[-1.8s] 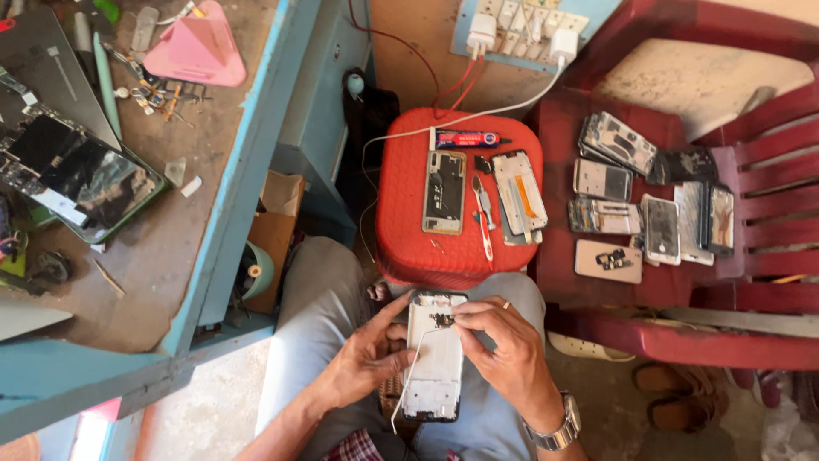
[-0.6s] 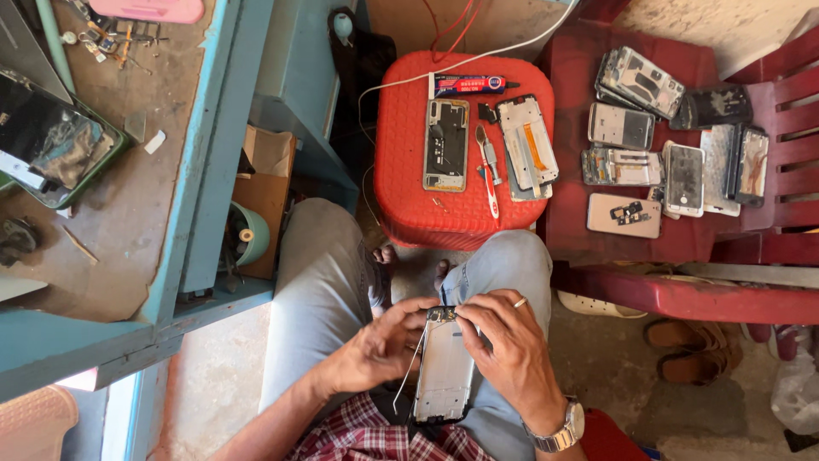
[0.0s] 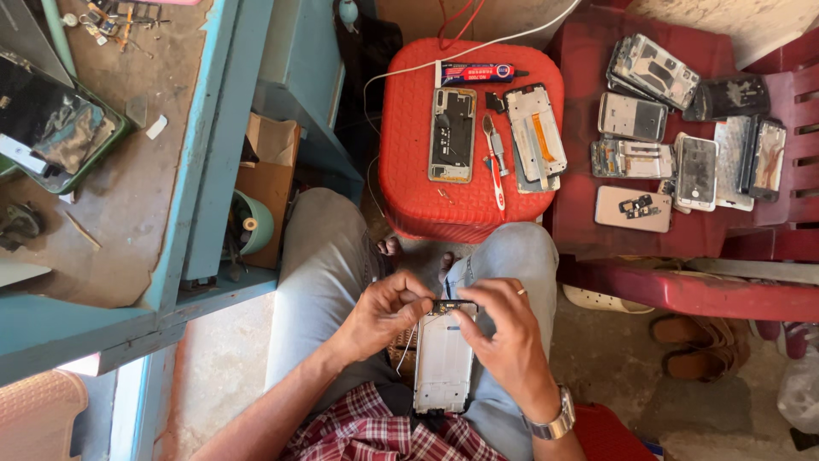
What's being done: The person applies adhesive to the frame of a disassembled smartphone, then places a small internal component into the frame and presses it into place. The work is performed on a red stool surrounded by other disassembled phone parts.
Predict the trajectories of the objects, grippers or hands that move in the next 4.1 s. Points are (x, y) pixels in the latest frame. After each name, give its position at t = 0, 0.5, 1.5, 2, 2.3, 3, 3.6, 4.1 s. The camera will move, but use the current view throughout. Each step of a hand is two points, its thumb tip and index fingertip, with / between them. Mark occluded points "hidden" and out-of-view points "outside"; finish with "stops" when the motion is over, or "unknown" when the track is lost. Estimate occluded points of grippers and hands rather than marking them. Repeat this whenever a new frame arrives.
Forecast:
left hand: (426, 305)/(426, 304) (426, 309)/(431, 292) (423, 323)/(424, 308) (430, 330)/(427, 315) (430, 335)/(437, 319) (434, 333)/(439, 314) (436, 302)/(440, 294) (440, 308)/(441, 299)
right hand: (458, 317)/(466, 291) (462, 308)/(461, 292) (459, 302)/(456, 288) (460, 301)/(458, 288) (460, 301)/(458, 289) (455, 301)/(458, 290) (454, 312)/(455, 295) (454, 314)/(453, 307)

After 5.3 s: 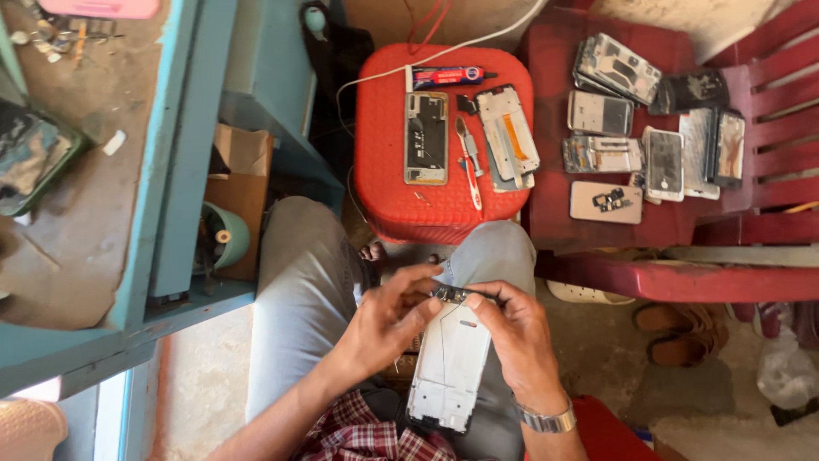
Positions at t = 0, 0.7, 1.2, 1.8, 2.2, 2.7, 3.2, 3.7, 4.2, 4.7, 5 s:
white smartphone frame with black edges: (450, 360) (461, 359) (458, 360) (455, 359) (457, 352) (486, 337) (501, 327) (502, 325) (503, 331) stops
small black circuit board: (453, 295) (467, 295) (464, 296) (460, 296) (462, 293) (499, 277) (533, 273) (536, 281) stops
thin white antenna cable: hidden (423, 324) (425, 315) (427, 305) hidden hidden hidden (469, 324) (473, 324) (478, 316) (483, 315)
left hand: (436, 308)/(438, 273) (435, 346)/(423, 307) (431, 330)/(431, 312) (442, 314)/(435, 296) (445, 311)/(437, 297) (467, 312)/(460, 295) (466, 345)/(463, 314) (460, 357)/(462, 324) (450, 366)/(458, 325) (459, 354)/(456, 314) (482, 339)/(472, 317)
right hand: (470, 301)/(465, 294) (482, 301)/(477, 297) (481, 302)/(476, 298) (478, 301)/(473, 297) (478, 301)/(474, 295) (513, 285)/(506, 281) (534, 293)/(540, 273) (478, 364)/(501, 349) (467, 359)/(479, 357) (479, 349)/(489, 348) (501, 328)/(502, 332)

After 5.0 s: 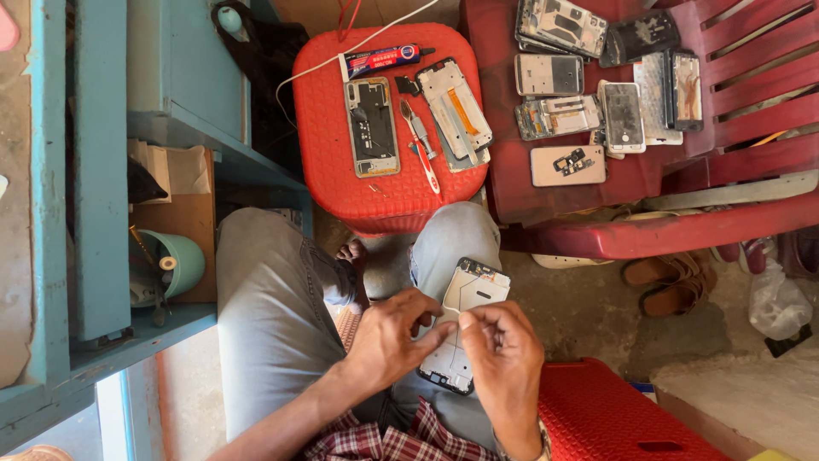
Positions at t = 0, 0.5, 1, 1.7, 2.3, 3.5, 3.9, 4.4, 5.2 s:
thin white antenna cable: (447, 306) (452, 291) (439, 286) (428, 309) (423, 312) (420, 310) (410, 291) (406, 275) (386, 268)
left hand: (450, 331)/(438, 310) (462, 317)/(459, 279) (465, 298)/(461, 284) (458, 365)/(438, 349) (451, 370)/(432, 350) (421, 328)/(423, 319) (401, 312)/(410, 308) (404, 302)/(407, 305) (449, 296)/(441, 282)
right hand: (465, 317)/(467, 321) (463, 317)/(461, 315) (498, 301)/(510, 282) (491, 306)/(498, 292) (490, 305)/(497, 292) (478, 291)/(482, 274) (473, 295)/(475, 278) (467, 293)/(461, 273) (459, 287)/(458, 271)

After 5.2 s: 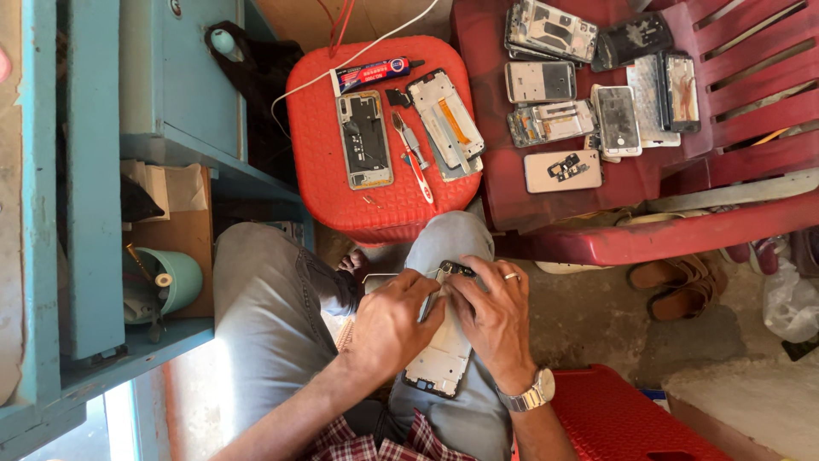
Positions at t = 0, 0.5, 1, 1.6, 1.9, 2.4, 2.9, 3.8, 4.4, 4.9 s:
thin white antenna cable: (379, 275) hidden hidden hidden hidden hidden hidden (414, 280) stops
left hand: (442, 302)/(434, 288) (436, 283)/(429, 279) (436, 277)/(428, 275) (438, 273)/(428, 274) (436, 277)/(428, 276) (438, 276)/(427, 279) (431, 285)/(421, 273) (434, 273)/(425, 270) stops
right hand: (452, 292)/(450, 277) (462, 286)/(477, 257) (464, 283)/(472, 259) (462, 279)/(473, 258) (462, 275)/(476, 260) (460, 275)/(475, 262) (463, 280)/(474, 261) stops

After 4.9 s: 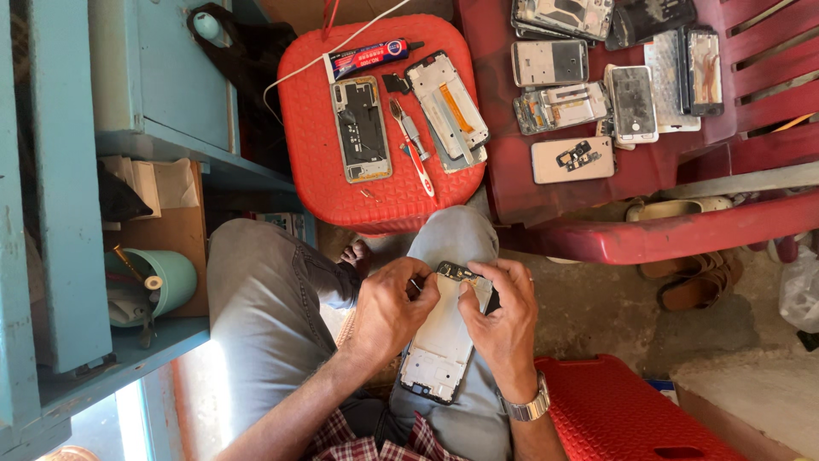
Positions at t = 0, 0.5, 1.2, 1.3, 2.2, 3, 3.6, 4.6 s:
left hand: (432, 279)/(423, 274) (432, 279)/(424, 276) (418, 289)/(424, 284) (422, 292)/(425, 288) (434, 276)/(431, 257) (435, 271)/(432, 273) stops

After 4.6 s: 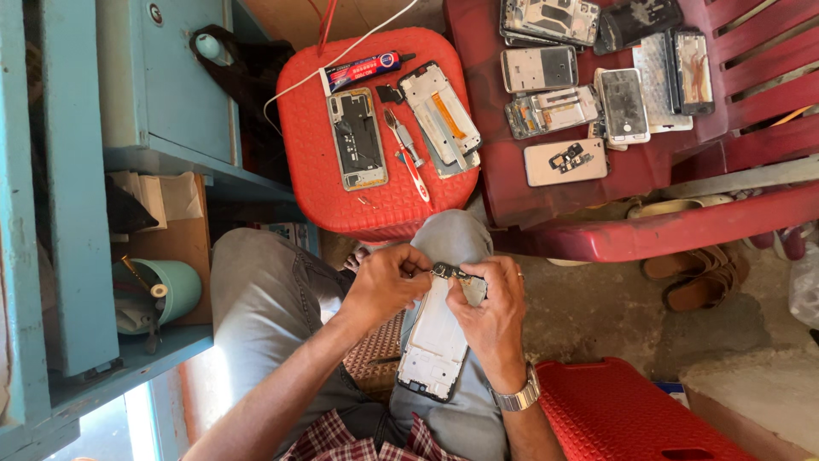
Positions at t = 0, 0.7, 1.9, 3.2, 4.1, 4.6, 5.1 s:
right hand: (453, 282)/(469, 267) (451, 281)/(467, 267) (456, 295)/(444, 275) stops

